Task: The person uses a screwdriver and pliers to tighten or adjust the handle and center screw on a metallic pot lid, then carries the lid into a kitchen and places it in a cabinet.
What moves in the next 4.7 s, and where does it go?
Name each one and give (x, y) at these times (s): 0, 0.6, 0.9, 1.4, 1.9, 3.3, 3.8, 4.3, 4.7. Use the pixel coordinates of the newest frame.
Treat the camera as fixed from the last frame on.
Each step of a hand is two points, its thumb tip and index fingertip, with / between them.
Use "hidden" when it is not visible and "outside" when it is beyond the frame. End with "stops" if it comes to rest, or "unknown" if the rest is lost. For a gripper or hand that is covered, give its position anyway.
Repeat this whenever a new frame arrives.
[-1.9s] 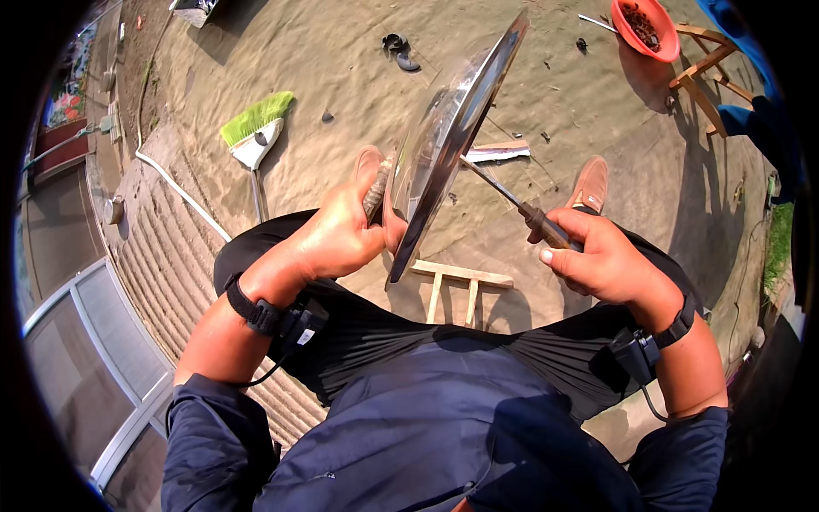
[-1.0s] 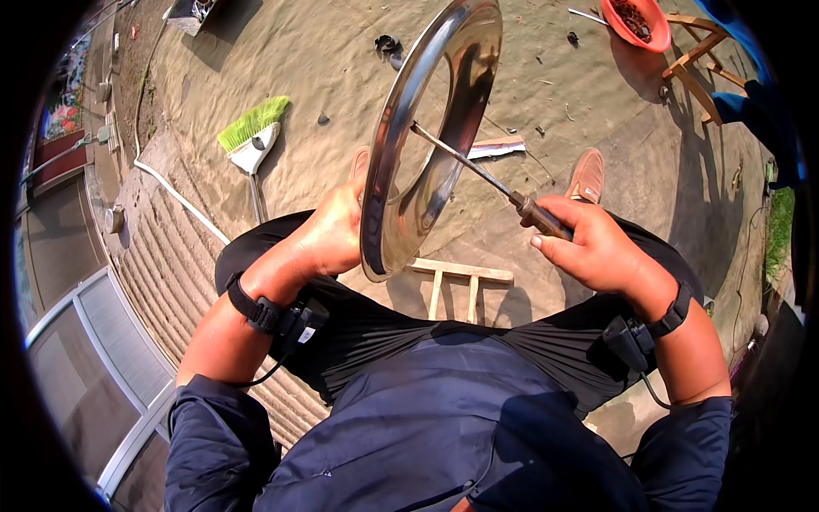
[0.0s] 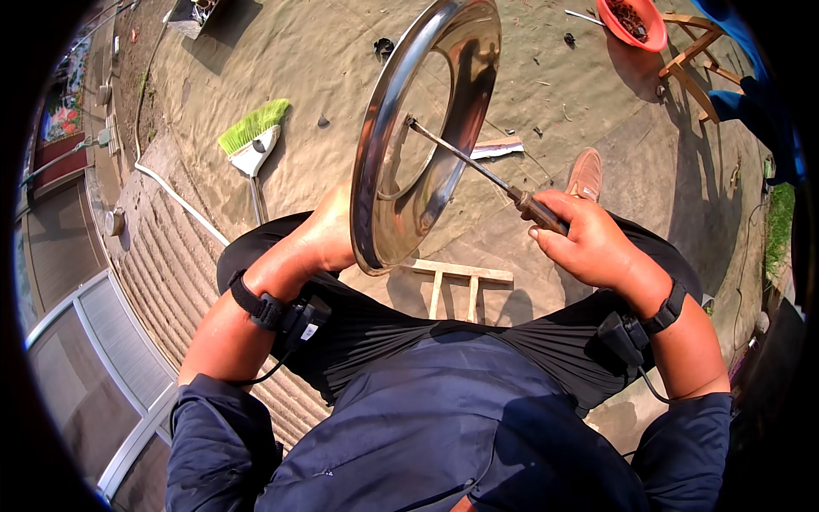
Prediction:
steel pot lid with glass center: (424, 131) (426, 129) (431, 137) (432, 125) (433, 126) (419, 117) (424, 110) (423, 117) (438, 116)
brown-handled screwdriver: (514, 193) (517, 189) (520, 186) (527, 168) (522, 179) (527, 155) (522, 158) (502, 180) (523, 153)
rusty pliers with wrapped handles: hidden hidden hidden hidden (367, 186) hidden (355, 177) (359, 167) (366, 153)
left hand: (409, 231)/(397, 214) (411, 226)/(400, 195) (407, 225)/(400, 184) (411, 212)/(412, 184) (398, 198)/(404, 171) (409, 214)/(404, 175) (392, 187)/(388, 158) (387, 192)/(385, 161) (382, 202)/(387, 192)
right hand: (538, 235)/(533, 218) (540, 228)/(537, 211) (555, 218)/(544, 191) (564, 199)/(555, 170) (546, 206)/(539, 209) (554, 186)/(555, 157) (563, 172)/(546, 187) (536, 200)/(518, 223) (552, 188)/(552, 154)

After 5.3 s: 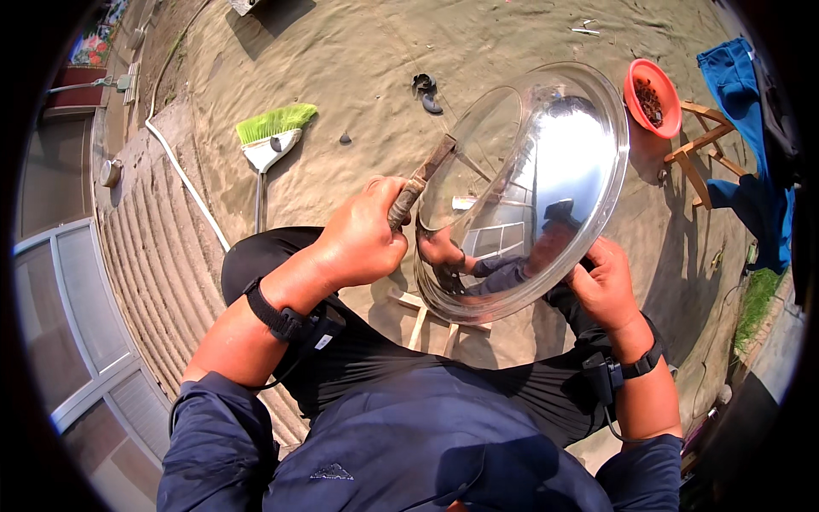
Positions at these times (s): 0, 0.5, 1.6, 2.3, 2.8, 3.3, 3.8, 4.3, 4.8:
steel pot lid with glass center: (522, 192) (536, 197) (421, 153) (446, 155) (426, 143) (425, 143) (434, 150) stops
brown-handled screwdriver: (479, 170) (508, 210) (533, 244) (535, 229) (524, 231) (528, 231) (529, 231) (533, 218) (532, 225)
rusty pliers with wrapped handles: (417, 183) (414, 194) (403, 173) (401, 173) (400, 173) (400, 175) (401, 182) (400, 177) (398, 172)
left hand: (392, 226)/(408, 198) (391, 222)/(400, 175) (417, 223)/(419, 195) (423, 250)/(418, 201) (421, 240)/(422, 200) (422, 239)/(417, 195) (419, 249)/(415, 195) (415, 239)/(411, 193) (415, 256)/(412, 193)
right hand: (562, 261)/(560, 250) (545, 284)/(544, 247) (570, 276)/(538, 255) (562, 271)/(561, 233) (551, 275)/(540, 250) (552, 275)/(543, 243) (546, 270)/(546, 237) (548, 261)/(554, 218) (565, 264)/(541, 227)

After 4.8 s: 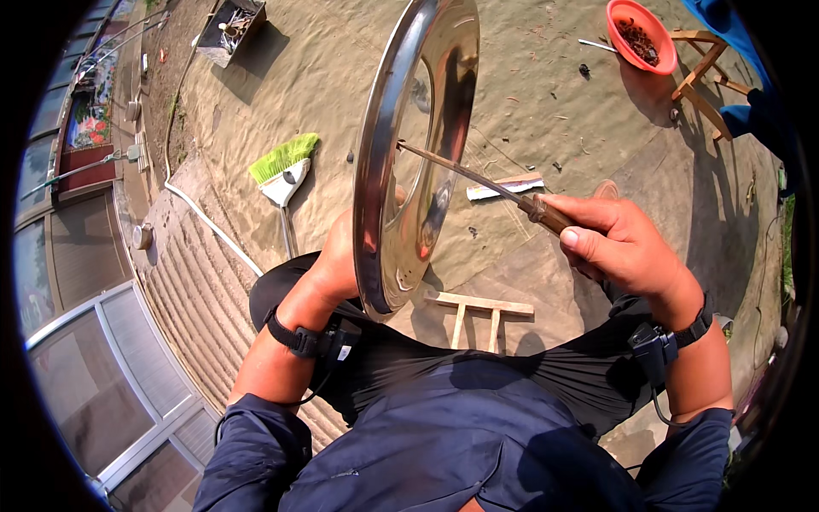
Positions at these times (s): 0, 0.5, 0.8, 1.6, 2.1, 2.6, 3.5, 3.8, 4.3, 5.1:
steel pot lid with glass center: (413, 151) (402, 143) (395, 144) (387, 145) (392, 141) (410, 147) (542, 185) (541, 188) (534, 179) (419, 154)
brown-handled screwdriver: (525, 204) (525, 186) (519, 203) (512, 198) (515, 200) (519, 207) (494, 201) (496, 198) (490, 194) (542, 218)
rusty pliers with wrapped handles: (386, 182) (383, 177) (385, 177) (379, 177) (383, 174) (389, 183) (399, 202) (394, 203) (392, 200) (386, 189)
left hand: (420, 258)/(404, 199) (418, 258)/(401, 192) (406, 248)/(408, 196) (406, 250)/(402, 195) (413, 246)/(407, 199) (415, 248)/(401, 199) (387, 232)/(390, 188) (384, 228)/(386, 185) (382, 228)/(384, 184) (420, 255)/(409, 199)
right hand: (567, 236)/(538, 203) (571, 219)/(554, 180) (564, 238)/(538, 212) (559, 240)/(536, 195) (560, 231)/(545, 206) (559, 244)/(553, 230) (573, 266)/(560, 255) (561, 272)/(557, 239) (591, 231)/(569, 233) (591, 245)/(553, 207)

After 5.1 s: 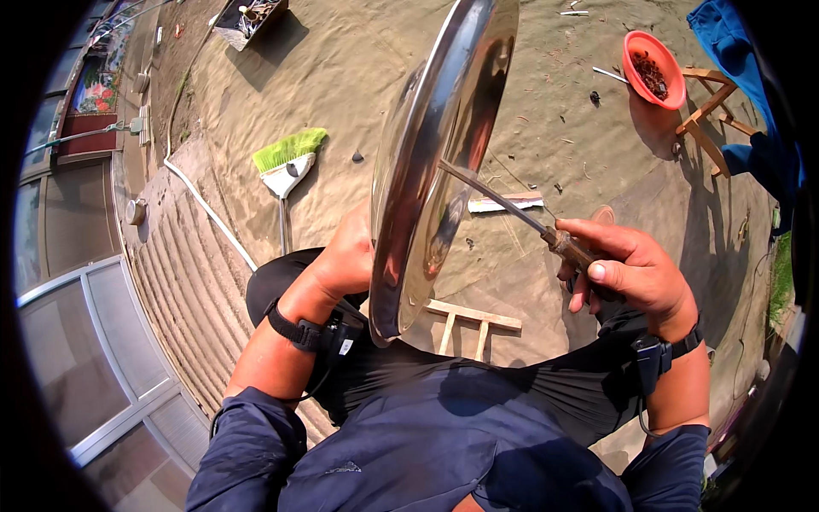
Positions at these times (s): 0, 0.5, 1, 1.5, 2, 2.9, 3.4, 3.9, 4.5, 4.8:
steel pot lid with glass center: (438, 161) (393, 157) (402, 159) (468, 190) (426, 159) (408, 150) (422, 156) (398, 151) (403, 152) (409, 156)
brown-handled screwdriver: (550, 236) (550, 221) (550, 223) (552, 231) (543, 210) (532, 215) (522, 222) (530, 212) stops
rusty pliers with wrapped handles: (401, 191) (398, 185) (401, 187) (395, 202) (401, 191) (393, 176) (401, 186) (389, 178) (392, 179) (396, 182)
left hand: (429, 260)/(422, 204) (416, 263)/(416, 209) (415, 258)/(417, 208) (415, 257)/(419, 214) (419, 259)/(413, 205) (405, 230)/(413, 194) (418, 254)/(407, 199) (407, 233)/(416, 196) (402, 227)/(417, 201) (402, 234)/(421, 205)
right hand: (595, 265)/(561, 226) (596, 251)/(564, 221) (594, 251)/(565, 221) (587, 262)/(567, 235) (577, 247)/(570, 210) (585, 252)/(559, 230) (570, 262)/(549, 240) (574, 262)/(571, 220) (573, 254)/(565, 226) (573, 254)/(573, 224)

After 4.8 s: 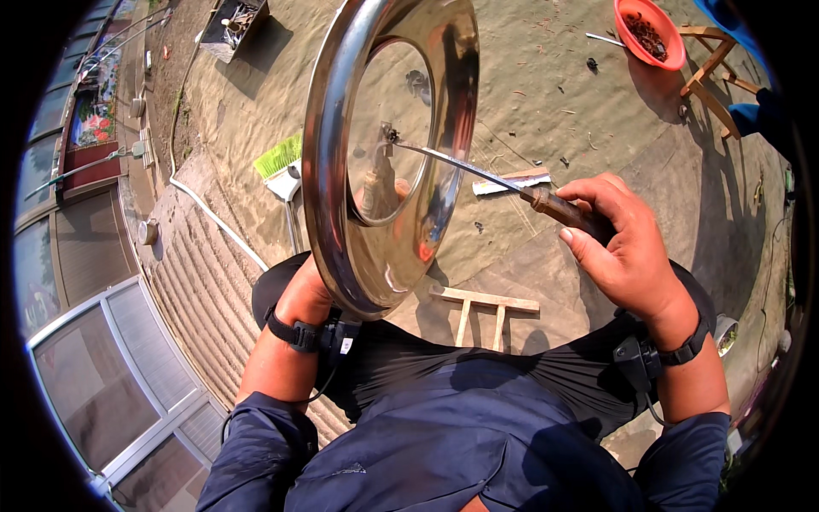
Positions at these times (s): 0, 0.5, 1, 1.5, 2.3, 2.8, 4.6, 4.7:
steel pot lid with glass center: (390, 147) (460, 156) (479, 164) (466, 161) (468, 162) (418, 148) (461, 163) (461, 163)
brown-handled screwdriver: (527, 195) (572, 142) (542, 138) (536, 144) (534, 140) (542, 157) (568, 235) (568, 236)
rusty pliers with wrapped handles: (380, 175) (440, 195) (445, 199) (449, 203) (451, 207) (435, 183) hidden hidden
left hand: (390, 229)/(411, 196) (457, 267)/(456, 219) (469, 271)/(476, 205) (476, 254)/(476, 193) (479, 237)/(481, 187) (438, 232)/(442, 183) (438, 259)/(440, 200) (437, 260)/(440, 200)
right hand: (576, 233)/(573, 201) (499, 179)/(498, 170) (475, 172)/(477, 158) (468, 163)/(469, 165) (473, 164)/(473, 164) (519, 202)/(506, 174) (610, 282)/(574, 226) (610, 282)/(574, 227)

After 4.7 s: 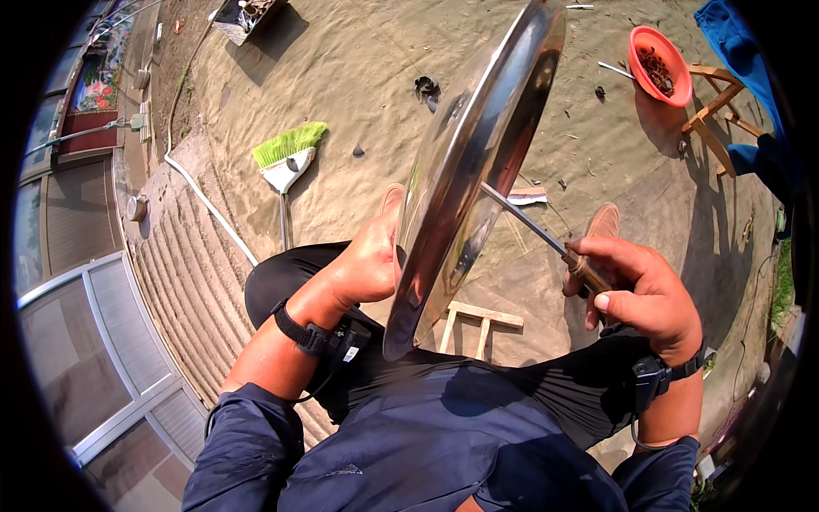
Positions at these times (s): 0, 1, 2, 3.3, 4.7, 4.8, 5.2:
steel pot lid with glass center: (471, 177) (464, 169) (452, 156) (444, 149) (533, 157) (530, 150) (531, 158)
brown-handled screwdriver: (569, 257) (560, 256) (555, 228) (543, 215) (481, 150) stops
rusty pliers with wrapped handles: hidden hidden hidden (385, 215) (424, 179) stops
left hand: (438, 269)/(445, 210) (432, 265)/(439, 217) (438, 256)/(430, 205) (433, 237)/(435, 213) (413, 238)/(426, 207) (413, 236)/(424, 207) (409, 235)/(425, 200)
right hand: (605, 304)/(575, 250) (605, 295)/(568, 250) (609, 253)/(583, 244) (576, 259)/(565, 244) (584, 239)/(582, 232) (587, 234)/(592, 220) (582, 233)/(580, 223)

